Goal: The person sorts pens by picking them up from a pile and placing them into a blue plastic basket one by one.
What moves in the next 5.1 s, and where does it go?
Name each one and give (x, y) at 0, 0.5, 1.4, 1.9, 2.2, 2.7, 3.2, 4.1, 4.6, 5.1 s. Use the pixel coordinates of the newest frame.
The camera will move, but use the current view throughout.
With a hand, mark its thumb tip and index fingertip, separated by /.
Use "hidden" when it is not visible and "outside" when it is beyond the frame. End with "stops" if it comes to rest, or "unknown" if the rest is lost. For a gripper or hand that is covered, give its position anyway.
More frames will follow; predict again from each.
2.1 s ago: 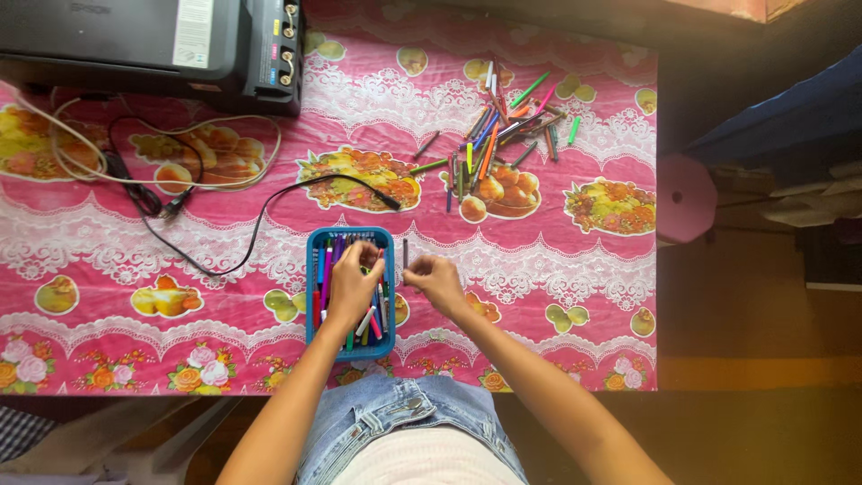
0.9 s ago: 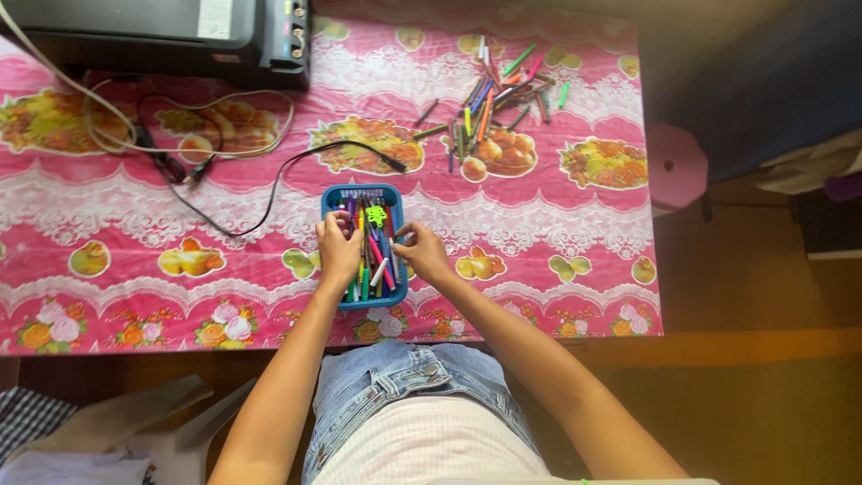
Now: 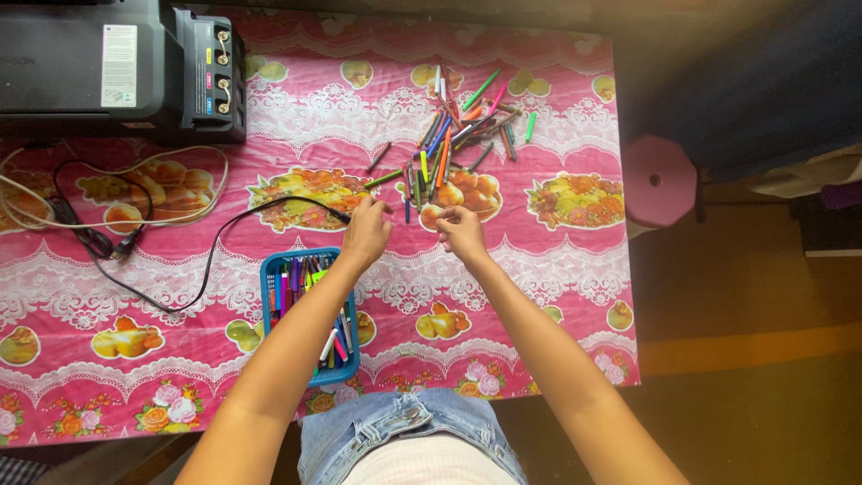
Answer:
olive green marker: (382, 179) (395, 172) (393, 239) (317, 319) (289, 334) hidden hidden hidden hidden hidden
gray marker: hidden (447, 186) (430, 254) (342, 324) (322, 330) (304, 347) hidden hidden hidden hidden
dark purple marker: (379, 158) (379, 158) (379, 158) (379, 158) (379, 158) (379, 158) (379, 158) (379, 158) (378, 185) (386, 259)
dark olive marker: hidden hidden hidden hidden hidden hidden hidden (421, 183) (424, 200) (418, 276)
left hand: (386, 223)/(388, 213) (385, 187)/(390, 180) (393, 258)/(388, 252) (331, 336)/(326, 334) (304, 345)/(300, 344) (284, 348)/(279, 348) (304, 313)/(305, 309) (382, 195)/(387, 188) (370, 196)/(373, 187) (388, 276)/(382, 272)
right hand: (438, 220)/(439, 218) (442, 187)/(442, 192) (427, 270)/(436, 273) (348, 334)/(356, 336) (326, 350)/(332, 351) (311, 355)/(317, 354) (373, 309)/(368, 308) (422, 204)/(424, 199) (427, 224)/(433, 217) (414, 297)/(427, 260)

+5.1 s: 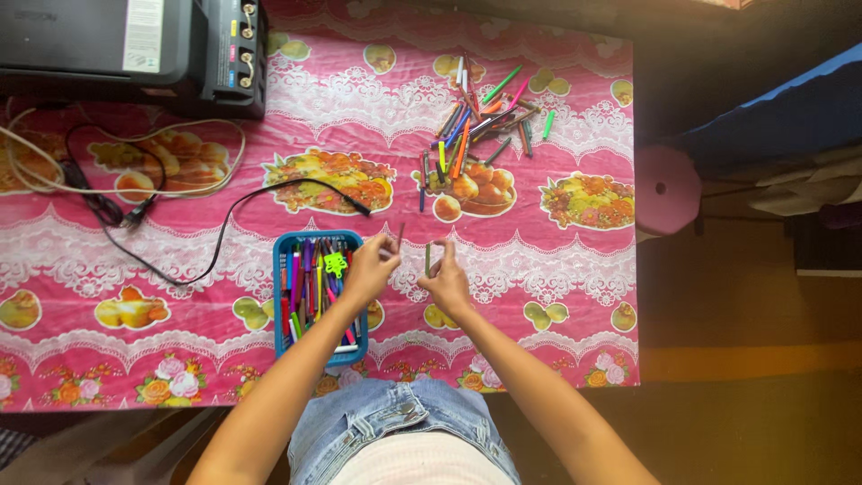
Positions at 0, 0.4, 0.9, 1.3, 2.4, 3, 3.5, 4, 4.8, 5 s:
dark purple marker: (399, 240) (320, 333) (324, 317) hidden hidden hidden hidden hidden hidden hidden
dark olive marker: (427, 260) (370, 314) (345, 315) hidden hidden hidden hidden hidden hidden hidden
dark blue marker: (422, 198) (422, 198) (422, 198) (422, 198) (430, 187) (374, 233) (314, 252) hidden hidden hidden
dark gray marker: hidden hidden hidden hidden (446, 168) (446, 168) (448, 171) (394, 235) hidden hidden
left hand: (398, 258)/(393, 253) (334, 336)/(327, 334) (325, 322)/(320, 320) (336, 329)/(334, 323) (381, 238)/(381, 234) (371, 229)/(371, 229) (326, 244)/(322, 253) (310, 261)/(301, 265) (335, 275)/(325, 262) (369, 265)/(363, 250)
right hand: (422, 280)/(437, 245) (367, 336)/(371, 292) (342, 335)/(347, 289) (368, 330)/(369, 291) (423, 202)/(439, 200) (382, 239)/(378, 230) (445, 177)/(446, 161) (393, 246)/(394, 232) (379, 290)/(381, 273) (427, 281)/(428, 266)

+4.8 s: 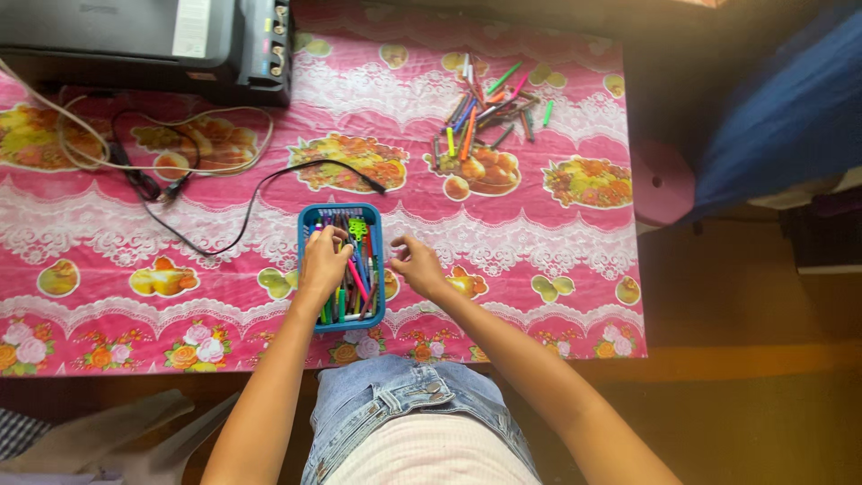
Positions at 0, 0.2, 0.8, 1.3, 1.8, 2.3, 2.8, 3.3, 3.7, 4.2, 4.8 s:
short maroon marker: (434, 159) (434, 159) (434, 159) (437, 157) (443, 157) (448, 182) (435, 242) (352, 300) (312, 277) hidden hidden
brown marker: (525, 125) (525, 125) (525, 125) (525, 125) (527, 123) (525, 154) (488, 210) (373, 288) (343, 285) hidden hidden
reddish brown pencil: hidden hidden hidden hidden hidden (480, 177) (480, 177) (480, 177) (480, 177) (480, 177) (469, 195)
left hand: (350, 247)/(341, 236) (382, 238)/(376, 224) (423, 192)/(429, 176) (428, 163)/(418, 158) (440, 173)/(428, 171) (445, 200)/(432, 198) (437, 254)/(425, 255) (363, 302)/(358, 303) (325, 285)/(317, 285) (345, 271)/(340, 260) (418, 227)/(417, 222)
right hand: (391, 261)/(392, 247) (435, 254)/(436, 240) (543, 226)/(543, 219) (546, 169)/(548, 167) (527, 141)/(530, 137) (518, 174)/(521, 173) (483, 230)/(485, 228) (375, 307)/(378, 295) (341, 309)/(345, 294) (394, 273)/(393, 265) (474, 196)/(479, 189)

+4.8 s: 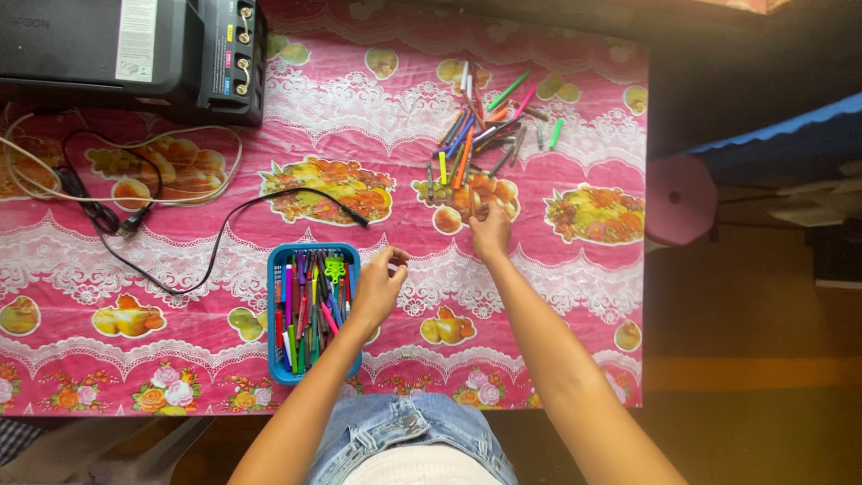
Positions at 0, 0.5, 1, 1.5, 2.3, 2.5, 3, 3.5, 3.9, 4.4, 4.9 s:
reddish brown pencil: (471, 203) (428, 221) (402, 222) (388, 248) (333, 315) (333, 320) hidden hidden hidden hidden hidden
black marker: (501, 162) (501, 162) (511, 160) (485, 187) (359, 334) (343, 340) (347, 344) hidden hidden hidden hidden
gray patterned marker: (430, 179) (430, 179) (430, 179) (430, 179) (430, 179) (430, 179) (430, 179) (430, 179) (430, 179) (429, 184) (424, 211)
light brown marker: (517, 145) (517, 145) (517, 145) (517, 145) (517, 145) (517, 145) (517, 145) (517, 145) (517, 145) (527, 156) (516, 189)
left hand: (405, 267)/(405, 260) (428, 223)/(423, 216) (410, 218)/(408, 216) (392, 247)/(393, 250) (324, 336)/(321, 332) (318, 343)/(315, 338) (323, 347)/(318, 331) (372, 299)/(373, 285) (421, 227)/(418, 223) (430, 204)/(437, 186) (425, 217)/(426, 211)
right hand: (473, 219)/(478, 212) (431, 222)/(433, 216) (493, 170)/(503, 158) (480, 208)/(485, 202) (358, 346)/(361, 340) (343, 359)/(346, 347) (356, 361)/(354, 346) (429, 304)/(426, 293) (500, 233)/(496, 227) (516, 186)/(520, 171) (516, 197)/(516, 198)

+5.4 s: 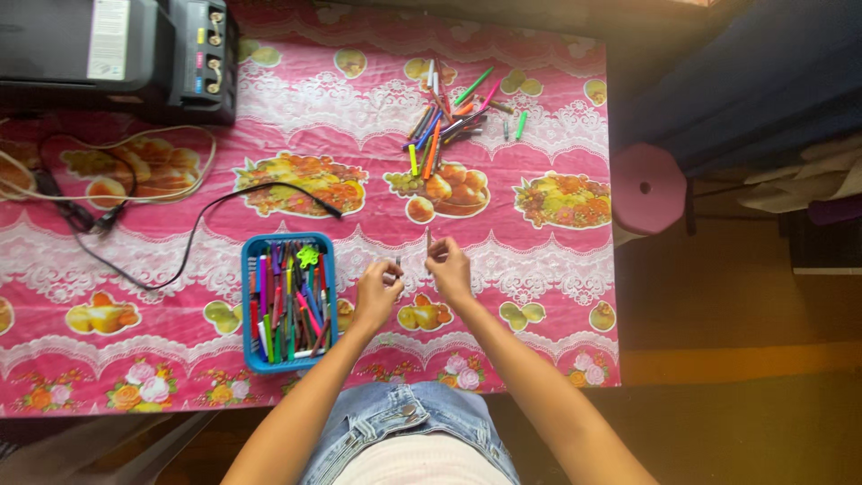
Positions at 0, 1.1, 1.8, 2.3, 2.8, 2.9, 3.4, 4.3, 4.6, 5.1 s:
gray patterned marker: (397, 268) (278, 309) hidden hidden hidden hidden hidden hidden hidden hidden
light brown marker: (430, 245) (299, 317) hidden hidden hidden hidden hidden hidden hidden hidden
yellow marker: (414, 160) (414, 160) (414, 160) (414, 160) (421, 159) (420, 157) (421, 174) (320, 316) (270, 304) (274, 281)
mint green marker: (521, 125) (521, 125) (521, 125) (521, 125) (530, 121) (528, 120) (527, 153) (347, 301) (302, 300) (284, 285)
left hand: (400, 282)/(398, 273) (288, 298)/(288, 287) (404, 260)/(407, 252) (448, 207)/(447, 201) (421, 178)/(417, 163) (420, 175)/(411, 161) (420, 187)/(411, 173) (332, 323)/(317, 308) (281, 313)/(267, 297) (281, 290)/(264, 265)
right hand: (427, 259)/(432, 252) (320, 307)/(327, 299) (450, 258)/(451, 251) (522, 195)/(524, 190) (526, 140)/(525, 121) (525, 138)/(521, 118) (523, 160)/(520, 157) (346, 316)/(347, 301) (296, 314)/(297, 300) (282, 305)/(280, 289)

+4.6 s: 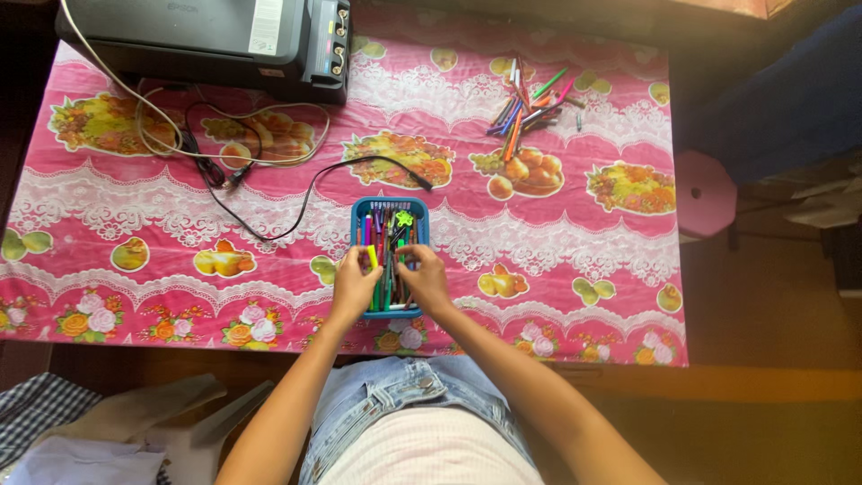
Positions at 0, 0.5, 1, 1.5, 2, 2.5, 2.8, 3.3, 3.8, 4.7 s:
yellow marker: (372, 257) (372, 241) (376, 235) stops
mint green marker: (400, 255) (384, 242) (384, 223) stops
orange pen: (513, 137) (513, 137) (513, 137) (513, 137) (513, 137) (513, 148) (512, 159) (510, 178) (507, 179) (433, 270)
small gray pen: hidden hidden hidden hidden hidden hidden hidden (516, 191) (524, 217) (472, 272)
left hand: (380, 267)/(367, 253) (378, 250)/(364, 227) (399, 242)/(396, 227) (490, 227)/(490, 217) (486, 210)/(484, 204) (476, 210)/(474, 204) (474, 212)/(470, 206) (490, 195)/(485, 191) (507, 192)/(498, 188) (436, 283)/(434, 284)
right hand: (398, 264)/(399, 252) (386, 255)/(385, 242) (424, 253)/(421, 241) (532, 228)/(529, 220) (527, 170)/(528, 168) (507, 159)/(514, 157) (506, 171)/(514, 168) (509, 193)/(515, 190) (518, 220)/(523, 217) (466, 278)/(469, 272)

